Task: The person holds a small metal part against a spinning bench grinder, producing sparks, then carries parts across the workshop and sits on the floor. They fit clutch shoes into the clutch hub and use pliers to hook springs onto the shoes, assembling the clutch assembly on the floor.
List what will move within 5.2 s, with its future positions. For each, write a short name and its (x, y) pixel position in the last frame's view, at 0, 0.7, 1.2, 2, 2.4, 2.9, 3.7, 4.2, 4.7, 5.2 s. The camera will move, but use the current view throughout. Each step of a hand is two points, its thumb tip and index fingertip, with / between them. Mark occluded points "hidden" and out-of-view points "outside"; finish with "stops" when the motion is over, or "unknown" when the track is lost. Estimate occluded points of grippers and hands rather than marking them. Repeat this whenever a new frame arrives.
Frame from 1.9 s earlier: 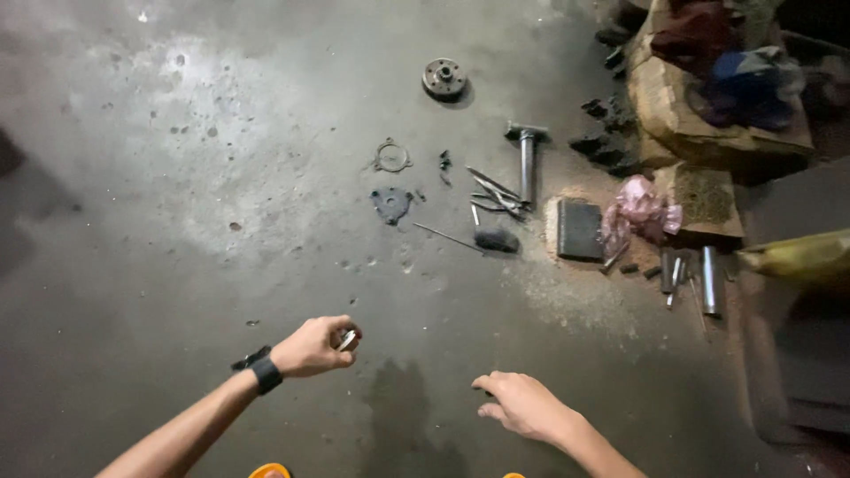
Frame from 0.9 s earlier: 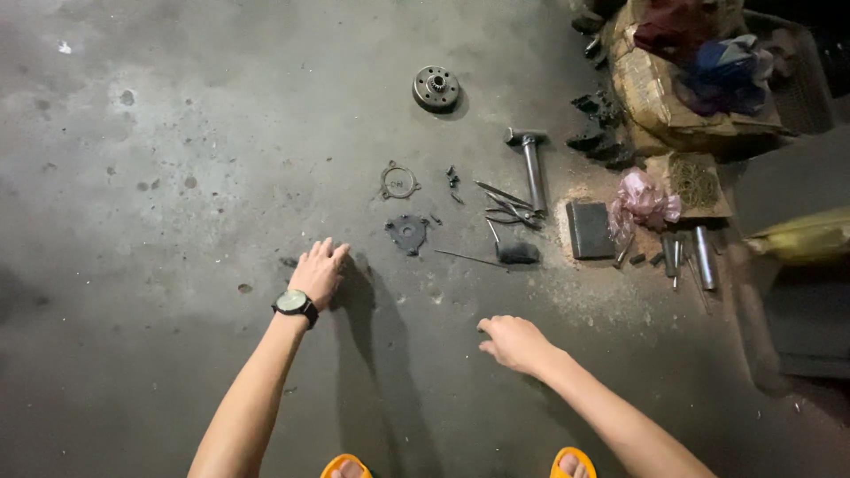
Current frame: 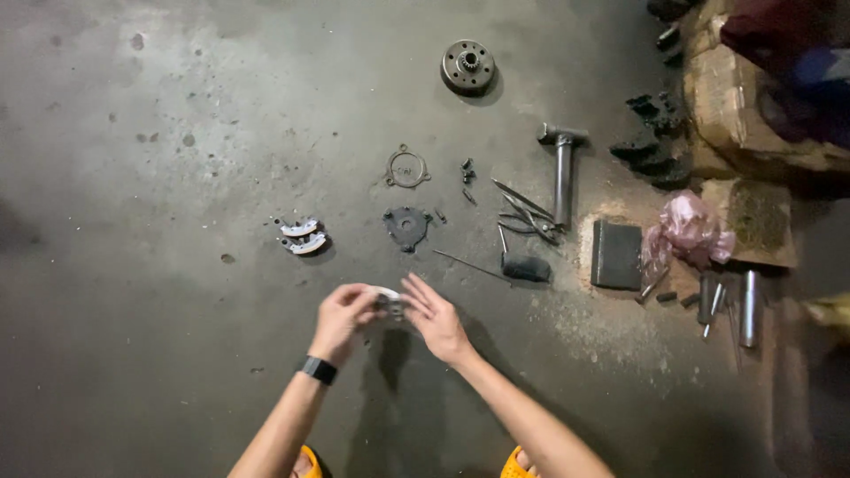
dark triangular clutch plate: (406, 227) (406, 234) (387, 257) (389, 256) (389, 256) (389, 256) (385, 255) (390, 268) stops
curved silver clutch shoe: (386, 300) (439, 314) (415, 294) (410, 302) (410, 302) (409, 290) (408, 271) (401, 309) (410, 308) (410, 308)
curved silver clutch shoe: (307, 244) (307, 244) (307, 244) (313, 240) (387, 286) (417, 297) (384, 294) (354, 248) (359, 247) (351, 238)
curved silver clutch shoe: (299, 228) (299, 228) (299, 228) (299, 228) (299, 228) (299, 228) (299, 228) (303, 222) (406, 299) hidden
left hand: (368, 293)/(369, 289) (399, 261)/(399, 254) (371, 277)/(370, 275) (307, 260)/(296, 237) (368, 285)/(371, 289) (407, 299)/(408, 306) (368, 307)/(365, 292) (299, 242)/(299, 220) (391, 305)/(393, 308) (373, 266)/(374, 254)
right hand: (406, 314)/(406, 283) (436, 316)/(442, 306) (417, 276)/(421, 266) (439, 277)/(442, 265) (409, 288)/(407, 267) (414, 310)/(414, 293) (406, 249)/(409, 240) (398, 285)/(403, 274) (418, 301)/(412, 289) (428, 266)/(432, 254)

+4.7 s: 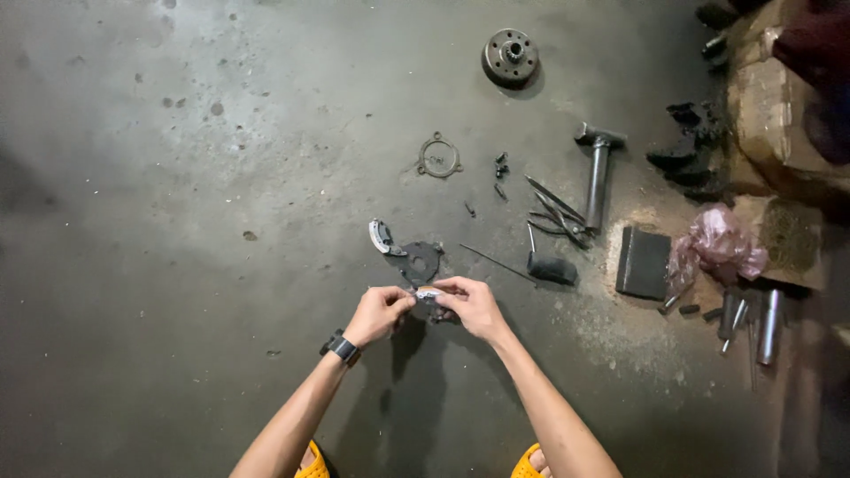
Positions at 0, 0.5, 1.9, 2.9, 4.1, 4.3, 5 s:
curved silver clutch shoe: (381, 238) (374, 228) hidden hidden hidden hidden outside
curved silver clutch shoe: (428, 295) hidden hidden hidden hidden hidden outside
left hand: (411, 299)/(411, 302) (396, 259)/(398, 246) outside unknown
right hand: (438, 297)/(433, 285) (453, 264)/(458, 251) outside unknown

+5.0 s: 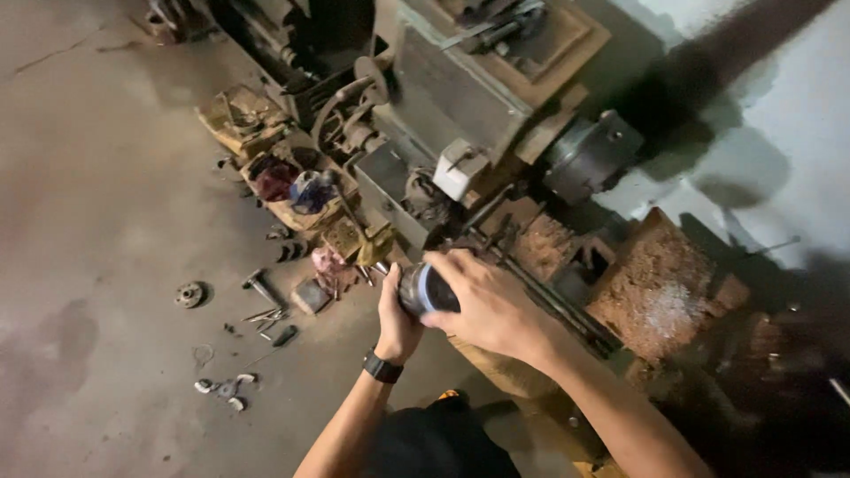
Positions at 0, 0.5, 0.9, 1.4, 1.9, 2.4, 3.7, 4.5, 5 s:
clear jar of small black parts: (416, 291) (337, 313) (378, 314) (421, 318) (428, 334) (393, 325) (378, 315) (381, 317) (373, 313)
round bluish jar lid: (437, 291) (343, 287) (382, 283) (411, 290) (422, 304) (407, 298) (384, 286) (389, 288) (390, 292)
left hand: (390, 269)/(421, 272) (331, 289)/(373, 288) (362, 289)/(397, 277) (414, 303)/(422, 290) (426, 314)/(449, 310) (390, 299)/(420, 304) (368, 296)/(400, 298) (372, 297)/(404, 303) (366, 289)/(402, 301)
right hand: (426, 323)/(434, 257) (387, 306)/(383, 281) (423, 303)/(419, 291) (424, 341)/(440, 295) (427, 357)/(449, 310) (417, 337)/(405, 316) (437, 280)/(403, 281) (407, 313)/(399, 303) (469, 285)/(451, 297)

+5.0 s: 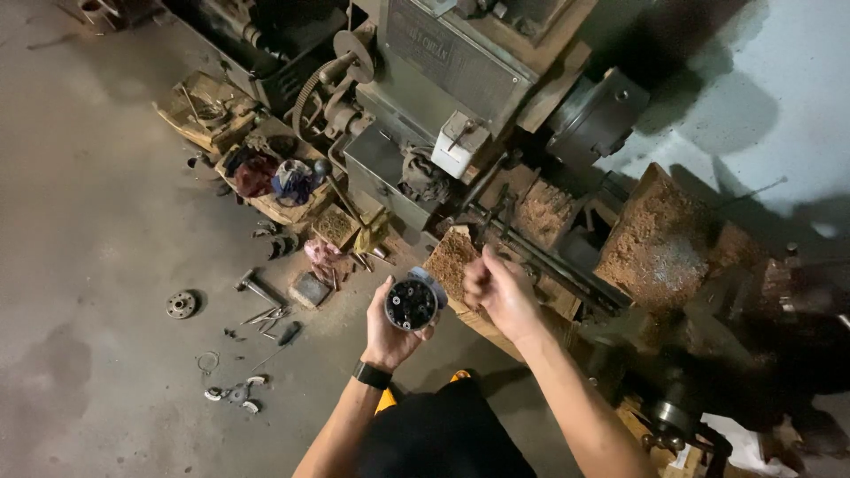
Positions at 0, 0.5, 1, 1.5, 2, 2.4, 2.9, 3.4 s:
clear jar of small black parts: (410, 304) (421, 318) (435, 295) (443, 289) (508, 247) (794, 90) hidden hidden
round bluish jar lid: (428, 281) (448, 303) (459, 290) (463, 285) (529, 242) (834, 67) hidden hidden
left hand: (387, 277)/(425, 285) (408, 282)/(443, 306) (402, 280)/(426, 273) (414, 276)/(435, 267) (475, 233)/(496, 225) (755, 68)/(756, 65) unknown
right hand: (494, 261)/(475, 275) (456, 334)/(440, 290) (460, 328)/(455, 264) (468, 314)/(472, 254) (525, 269)/(530, 242) (772, 111)/(776, 103) unknown

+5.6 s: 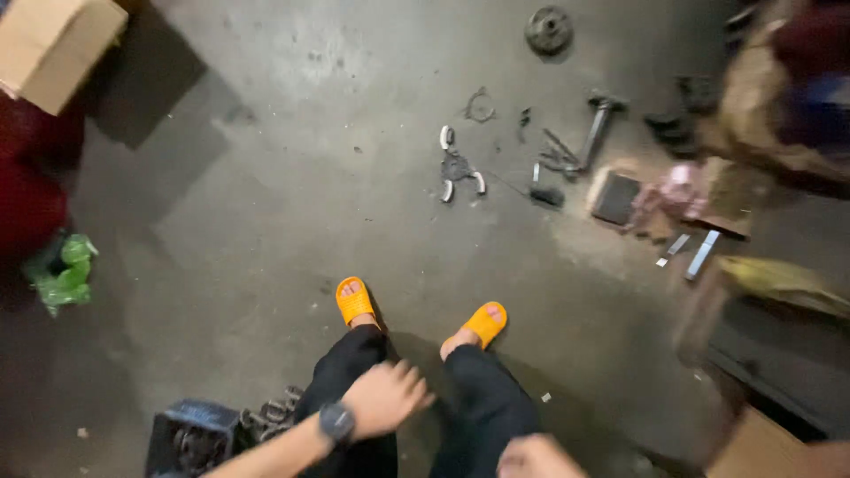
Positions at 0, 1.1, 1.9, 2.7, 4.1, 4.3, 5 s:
small black rubber dampers: hidden (452, 235) (431, 217) hidden (436, 203) hidden hidden
left hand: (418, 406)/(408, 392) (452, 228)/(454, 228) (425, 206)/(432, 219) (429, 213)/(436, 208) (434, 198)/(440, 201) (428, 198)/(434, 192) (408, 183)/(427, 184)

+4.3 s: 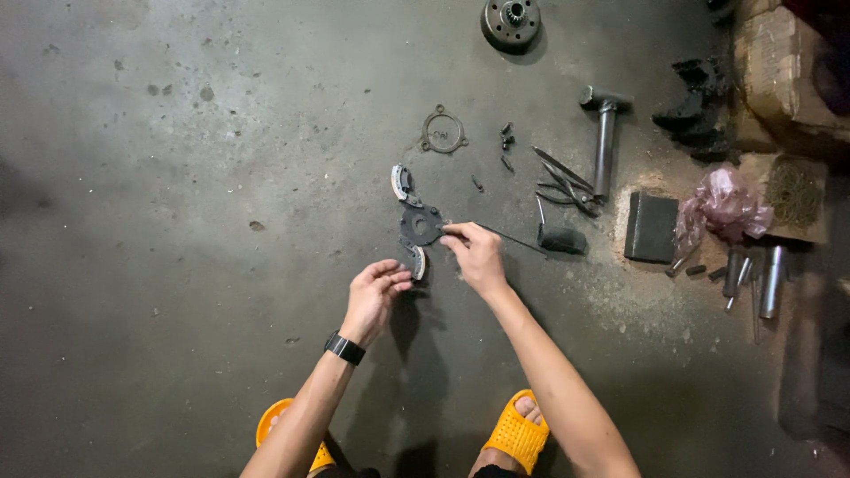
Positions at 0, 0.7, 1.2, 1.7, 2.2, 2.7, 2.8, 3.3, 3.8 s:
dark triangular clutch plate: (421, 226) (421, 226) (421, 226) (421, 226) (421, 226) (420, 228) (420, 229) (419, 231) (414, 244)
curved silver clutch shoe: (417, 263) (417, 263) (417, 263) (417, 263) (417, 263) (415, 264) (413, 266) (409, 255) (384, 243)
left hand: (392, 273)/(399, 263) (356, 256)/(386, 251) (358, 253)/(392, 247) (405, 277)/(390, 262) (417, 282)/(406, 269) (406, 285)/(405, 266) (407, 285)/(405, 266) (396, 280)/(399, 257) (374, 254)/(371, 230)
right hand: (443, 241)/(444, 232) (426, 248)/(424, 241) (389, 272)/(387, 261) (406, 227)/(407, 219) (406, 222)/(407, 213) (402, 225)/(404, 220) (403, 229)/(404, 226) (420, 224)/(422, 218) (443, 256)/(459, 245)

